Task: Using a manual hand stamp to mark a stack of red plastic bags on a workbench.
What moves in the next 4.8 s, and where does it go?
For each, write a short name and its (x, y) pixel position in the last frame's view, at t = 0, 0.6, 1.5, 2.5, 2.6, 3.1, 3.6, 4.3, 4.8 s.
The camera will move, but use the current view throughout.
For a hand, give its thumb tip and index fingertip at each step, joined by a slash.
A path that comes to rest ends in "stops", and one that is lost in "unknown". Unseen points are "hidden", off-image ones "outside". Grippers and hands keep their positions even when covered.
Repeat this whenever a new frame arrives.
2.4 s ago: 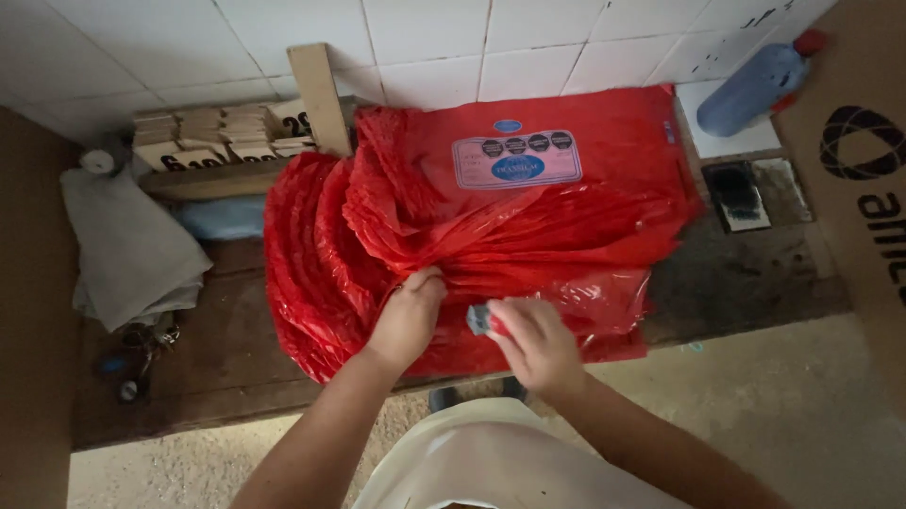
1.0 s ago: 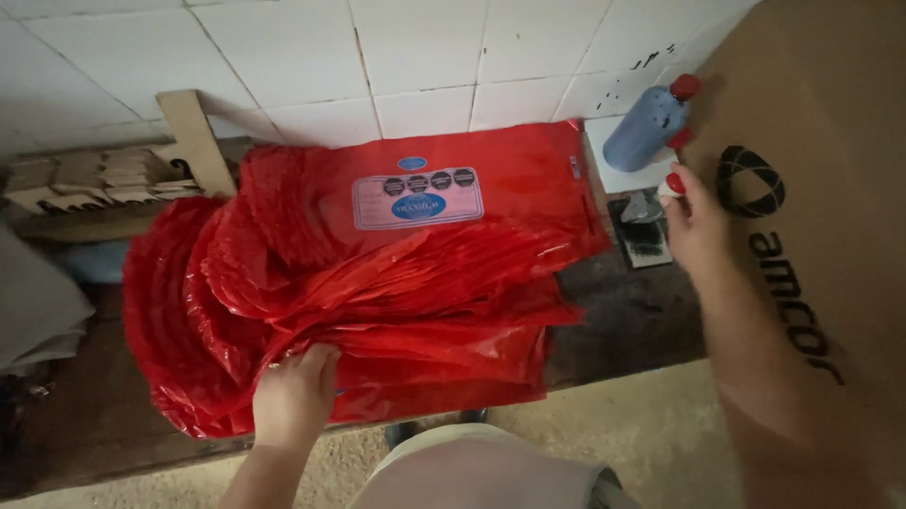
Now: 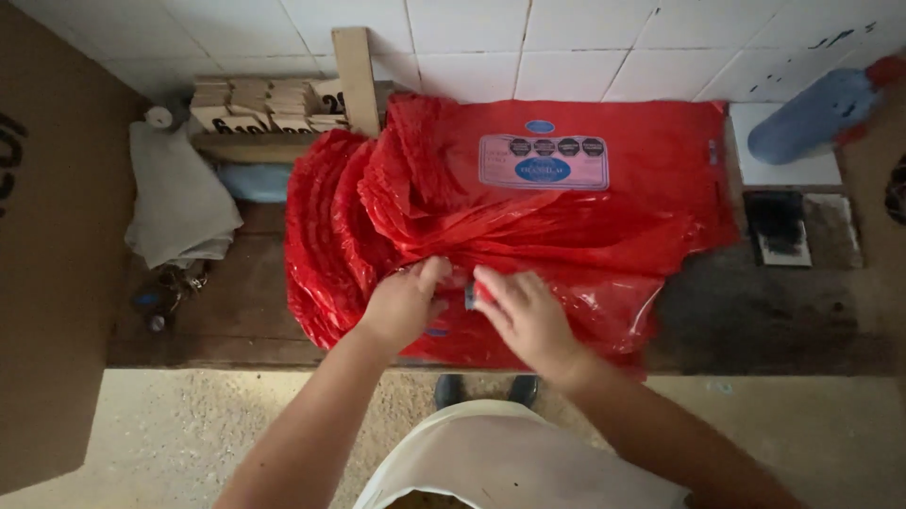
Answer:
hand stamp with red and white handle: (477, 294) (526, 306) (789, 208) (836, 180) (825, 185) (817, 185) (499, 297) (517, 295) (498, 273)
left hand: (446, 304)/(440, 271) (438, 292)/(443, 298) (451, 314)/(453, 311) (450, 296)/(448, 294) (451, 295)/(448, 293) (441, 282)/(440, 286) (447, 257)/(438, 262) (445, 287)/(448, 283) (450, 322)/(455, 302)
right hand: (476, 305)/(473, 272) (543, 320)/(559, 277) (812, 218)/(852, 182) (858, 176)/(869, 147) (846, 181)/(861, 150) (834, 185)/(849, 150) (504, 311)/(505, 274) (543, 301)/(562, 250) (511, 269)/(520, 229)

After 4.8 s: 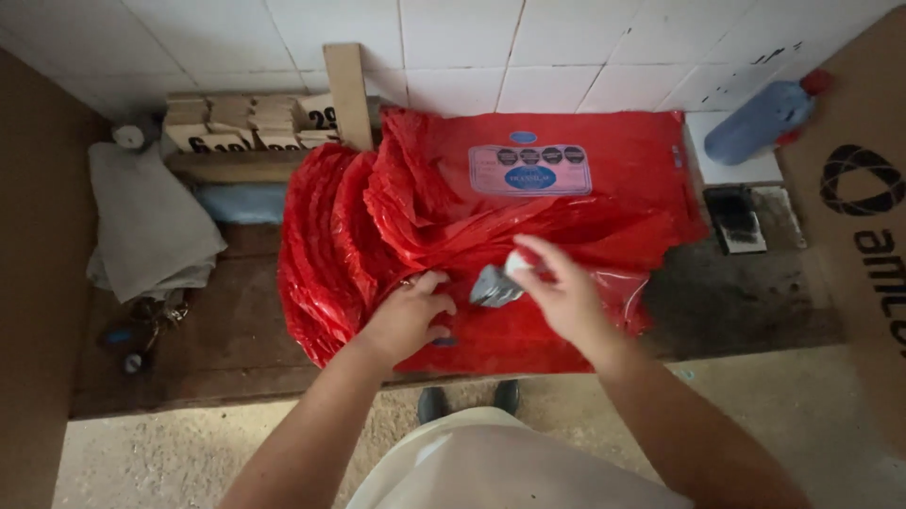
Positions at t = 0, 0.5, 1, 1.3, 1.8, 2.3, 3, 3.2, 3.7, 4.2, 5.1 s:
hand stamp with red and white handle: (504, 279) (795, 195) (777, 180) (774, 179) (762, 187) (483, 300) (514, 309) (475, 308) (617, 243) (790, 197) (767, 186)
left hand: (451, 332)/(453, 311) (450, 313)/(449, 317) (449, 310)/(448, 305) (438, 304)/(449, 294) (438, 266)/(431, 274) (442, 281)/(435, 279) (434, 301)/(436, 300) (425, 291)/(427, 291) (445, 328)/(445, 307) (437, 299)/(441, 308) (449, 297)/(443, 298)
right hand: (517, 273)/(523, 234) (818, 201)/(844, 169) (796, 179)/(801, 152) (791, 178)/(802, 149) (787, 190)/(821, 158) (487, 312)/(483, 282) (527, 319)/(540, 278) (474, 319)/(477, 291) (642, 244)/(662, 204) (807, 200)/(815, 170) (777, 188)/(789, 158)

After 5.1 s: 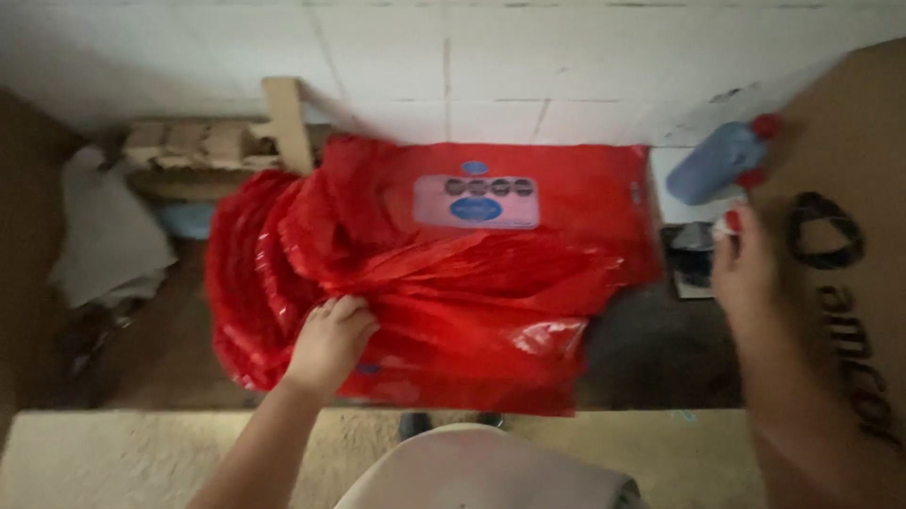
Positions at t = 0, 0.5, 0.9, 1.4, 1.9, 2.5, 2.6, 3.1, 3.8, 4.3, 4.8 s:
hand stamp with red and white handle: (712, 230) (482, 337) (393, 326) (463, 319) (405, 309) (733, 241) (733, 239) (717, 227) (705, 220) (396, 322) (433, 322)
stack of red plastic bags: (425, 274) (429, 272) (419, 269) (419, 271) (413, 272) (408, 273) (406, 272) (417, 272) (426, 279) (419, 271) (415, 273)
left hand: (374, 325)/(370, 325) (373, 313)/(360, 315) (379, 352)/(374, 310) (382, 338)/(382, 330) (377, 356)/(377, 336) (381, 334)/(380, 332) (372, 329)/(375, 334) (368, 338)/(374, 324) (361, 299)/(357, 310) (373, 318)/(369, 297) (385, 342)/(379, 334)
right hand: (722, 234)/(735, 202) (504, 342)/(517, 293) (397, 337)/(396, 307) (483, 326)/(502, 285) (408, 308)/(411, 271) (749, 245)/(785, 216) (748, 246)/(770, 213) (727, 233)/(744, 201) (729, 219)/(756, 194) (397, 333)/(397, 297) (453, 322)/(470, 282)

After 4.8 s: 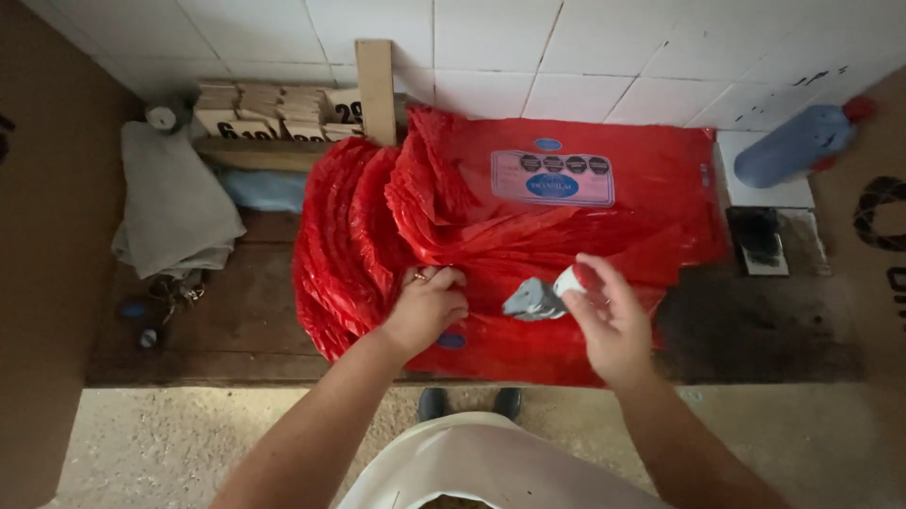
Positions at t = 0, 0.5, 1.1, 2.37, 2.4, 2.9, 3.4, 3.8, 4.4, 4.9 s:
hand stamp with red and white handle: (549, 293) (496, 287) (660, 259) (802, 212) (801, 211) (548, 316) (541, 257) (528, 313) (551, 278) (485, 301)
stack of red plastic bags: (498, 247) (498, 246) (504, 248) (512, 257) (513, 258) (512, 246) (506, 247) (502, 247) stops
left hand: (468, 316)/(462, 309) (464, 312)/(466, 278) (468, 292)/(461, 285) (457, 316)/(458, 322) (455, 316)/(457, 320) (456, 271)/(448, 274) (455, 328)/(458, 305) (451, 299)/(451, 302) (461, 318)/(457, 306) (456, 311)/(461, 294)
right hand: (573, 293)/(589, 253) (494, 298)/(502, 257) (678, 268)/(703, 232) (812, 217)/(828, 190) (811, 215)/(828, 187) (551, 328)/(559, 287) (558, 261)/(574, 221) (541, 328)/(561, 282) (576, 280)/(598, 247) (485, 312)/(494, 277)

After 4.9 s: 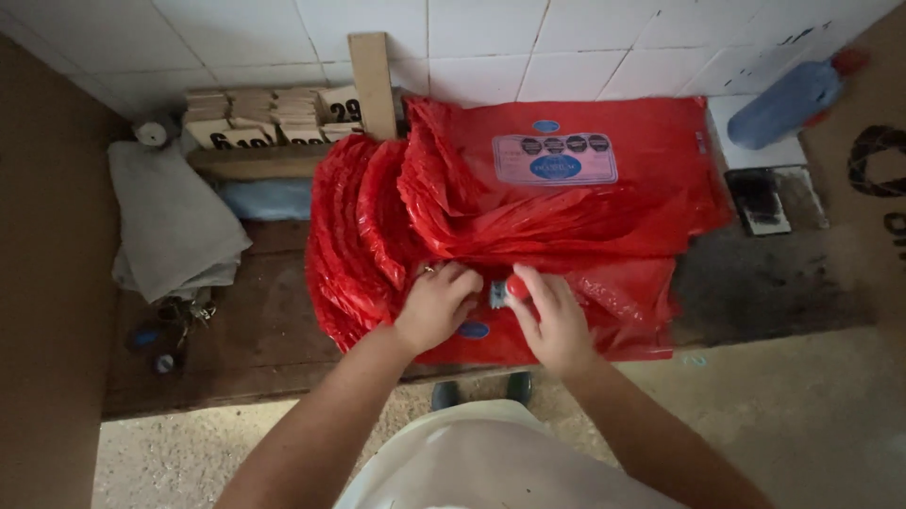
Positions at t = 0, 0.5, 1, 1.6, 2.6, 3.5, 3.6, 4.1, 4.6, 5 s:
hand stamp with red and white handle: (508, 290) (674, 232) (827, 169) (804, 157) (519, 286) (532, 327) (521, 320) (608, 295) (519, 307) (522, 311)
left hand: (474, 304)/(479, 287) (476, 316)/(469, 305) (470, 312)/(474, 304) (477, 302)/(472, 295) (475, 278)/(468, 259) (465, 281)/(461, 290) (478, 310)/(478, 294) (479, 320)/(472, 314) (475, 282)/(475, 274) (475, 324)/(489, 295)
right hand: (509, 300)/(515, 265) (700, 234)/(727, 199) (842, 175)/(857, 145) (819, 159)/(829, 131) (518, 298)/(522, 264) (540, 333)/(547, 316) (518, 332)/(530, 302) (633, 297)/(653, 266) (515, 318)/(522, 285) (524, 325)/(525, 294)

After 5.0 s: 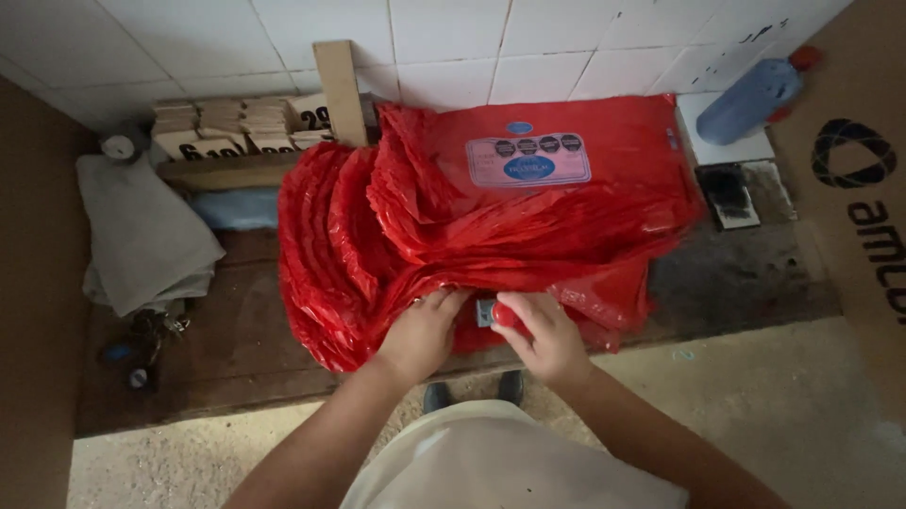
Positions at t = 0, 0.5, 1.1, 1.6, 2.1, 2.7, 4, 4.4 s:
hand stamp with red and white handle: (495, 312) (564, 319) (520, 329) (499, 315) (772, 169) (777, 149) (563, 267) (494, 293)
left hand: (453, 325)/(466, 296) (471, 333)/(467, 321) (457, 287)/(453, 287) (468, 355)/(465, 322) (468, 330)/(467, 330) (466, 320)/(451, 296) (465, 319)/(459, 317) (461, 315)/(460, 300)
right hand: (498, 326)/(498, 295) (584, 330)/(597, 292) (526, 345)/(531, 314) (505, 328)/(500, 298) (791, 175)/(824, 145) (792, 151)/(807, 121) (585, 271)/(596, 229) (496, 303)/(499, 268)

